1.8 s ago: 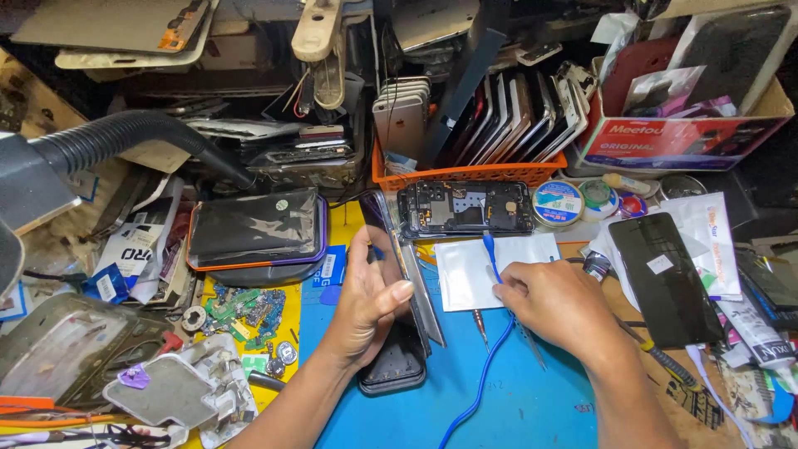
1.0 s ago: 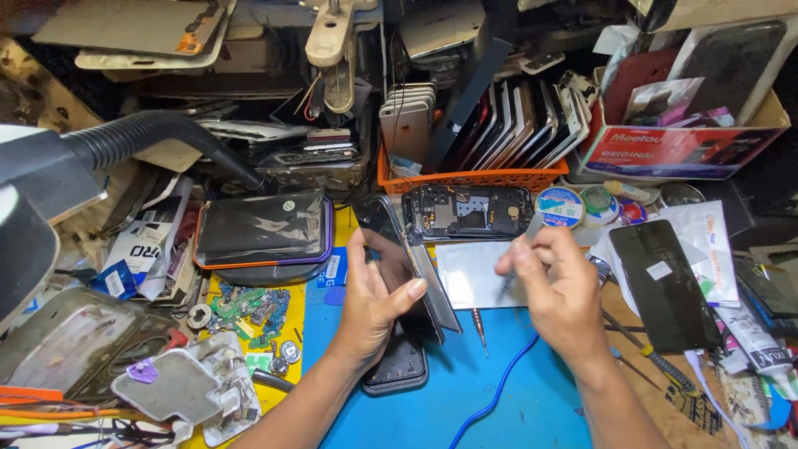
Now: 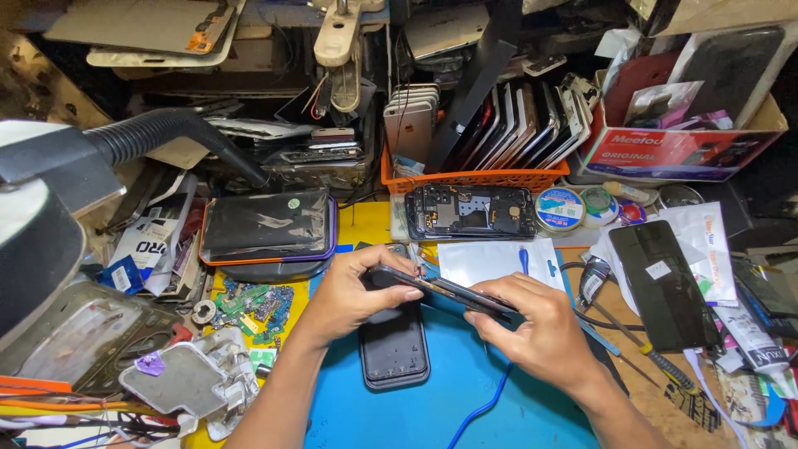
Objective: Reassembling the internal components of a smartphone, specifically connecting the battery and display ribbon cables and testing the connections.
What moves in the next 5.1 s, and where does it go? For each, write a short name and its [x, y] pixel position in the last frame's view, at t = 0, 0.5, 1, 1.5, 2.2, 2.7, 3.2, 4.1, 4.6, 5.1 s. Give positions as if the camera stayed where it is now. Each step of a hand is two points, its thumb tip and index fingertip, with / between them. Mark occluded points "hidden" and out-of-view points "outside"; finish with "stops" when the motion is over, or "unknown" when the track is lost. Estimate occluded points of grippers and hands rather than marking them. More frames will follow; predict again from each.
metal tweezers: hidden hidden hidden [600, 286] [536, 312] stops
left hand: [418, 294]/[413, 279] [423, 313]/[408, 293] [422, 304]/[405, 297] stops
right hand: [470, 316]/[470, 293] [467, 322]/[467, 296] [463, 333]/[462, 292] [594, 280]/[545, 278] [485, 310]/[501, 305] stops

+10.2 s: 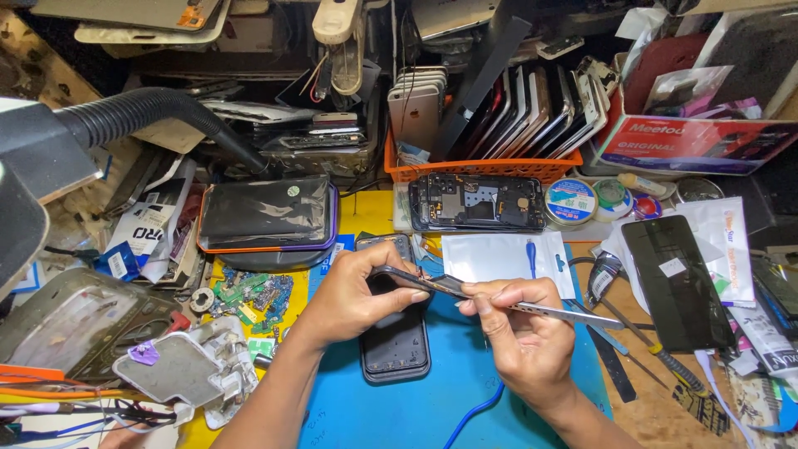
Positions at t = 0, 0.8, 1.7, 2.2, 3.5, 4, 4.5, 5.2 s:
opened black smartphone with loose display and battery: [435, 286] [435, 285] [442, 283] [452, 289] [389, 230] [396, 234] stops
blue charging cable: [500, 389] [500, 389] [500, 389] [500, 389] [500, 389] [500, 389] [516, 353] [513, 351]
metal tweezers: [541, 309] [541, 309] [522, 262] [508, 268] [515, 270] [579, 265] stops
left hand: [426, 295]/[407, 288] [425, 294]/[407, 288] [415, 280]/[399, 273] [426, 294]/[408, 282] [388, 238]/[392, 217] stops
right hand: [481, 302]/[498, 300] [482, 302]/[497, 301] [526, 273]/[528, 258] [468, 312]/[465, 295] [530, 288]/[541, 270] [588, 279]/[590, 269] [526, 274]/[525, 269] [500, 276]/[496, 260]

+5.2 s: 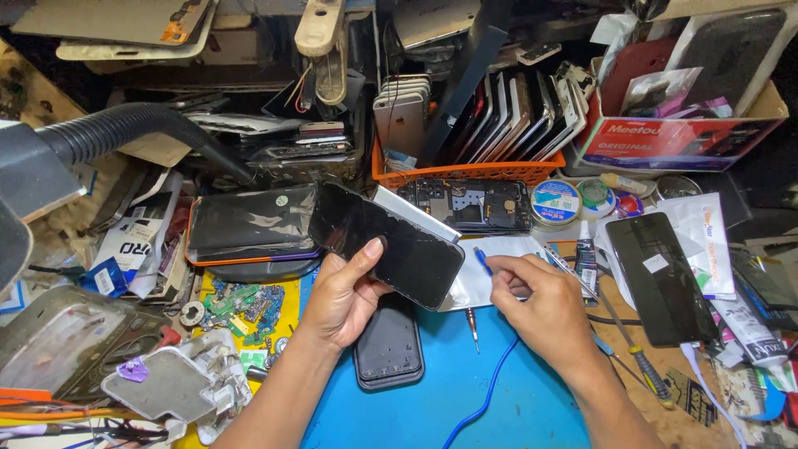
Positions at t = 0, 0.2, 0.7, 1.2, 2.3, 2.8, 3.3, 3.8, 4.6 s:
opened black smartphone with loose display and battery: [388, 244] [388, 243] [388, 240] [386, 239] [391, 243] [423, 266] [429, 272] stops
blue charging cable: [505, 355] [506, 356] [509, 371] [507, 372] [508, 371] [522, 389] [527, 394] stops
left hand: [378, 241]/[388, 221] [381, 243]/[388, 223] [379, 245]/[392, 229] [379, 246]/[387, 226] [389, 252]/[401, 251] [424, 279]/[431, 273] [431, 284]/[436, 277] [362, 231]/[389, 238] [354, 231]/[389, 237]
right hand: [491, 280]/[487, 264] [495, 274]/[503, 254] [488, 292]/[478, 279] [474, 295]/[471, 286] [472, 299]/[470, 288] [466, 310]/[464, 270] [466, 303]/[463, 278] stops

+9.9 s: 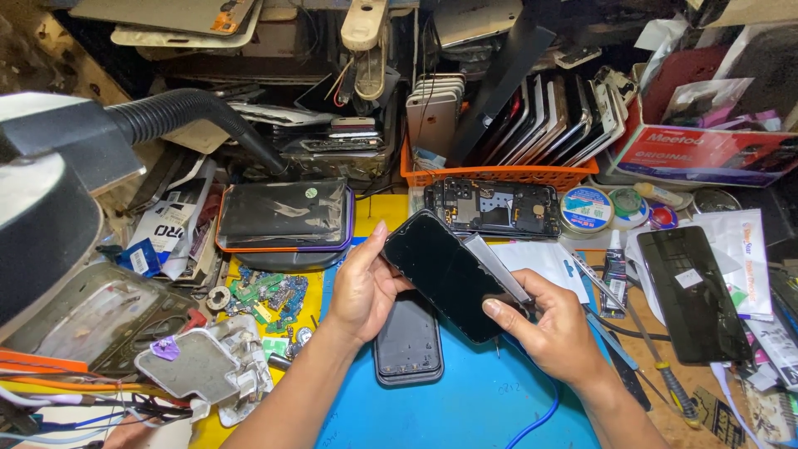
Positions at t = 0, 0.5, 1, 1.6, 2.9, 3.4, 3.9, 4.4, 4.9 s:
opened black smartphone with loose display and battery: [451, 274] [451, 274] [451, 274] [451, 274] [464, 260] [458, 267] [452, 281] [449, 282] [463, 275]
blue charging cable: [555, 400] [555, 400] [555, 400] [556, 401] [548, 408] [543, 411] [531, 417] [523, 413] [531, 409]
left hand: [381, 228]/[411, 235] [381, 228]/[412, 236] [381, 228]/[411, 234] [382, 229]/[412, 234] [455, 282]/[451, 232] [458, 284]/[452, 234] [453, 296]/[451, 251] [453, 319]/[456, 240] [436, 308]/[408, 204]
right hand: [490, 305]/[488, 284] [489, 306]/[488, 285] [489, 305]/[488, 284] [489, 305]/[488, 284] [495, 301]/[501, 282] [485, 306]/[491, 297] [478, 317]/[484, 301] [490, 318]/[493, 301] [505, 308]/[508, 295]

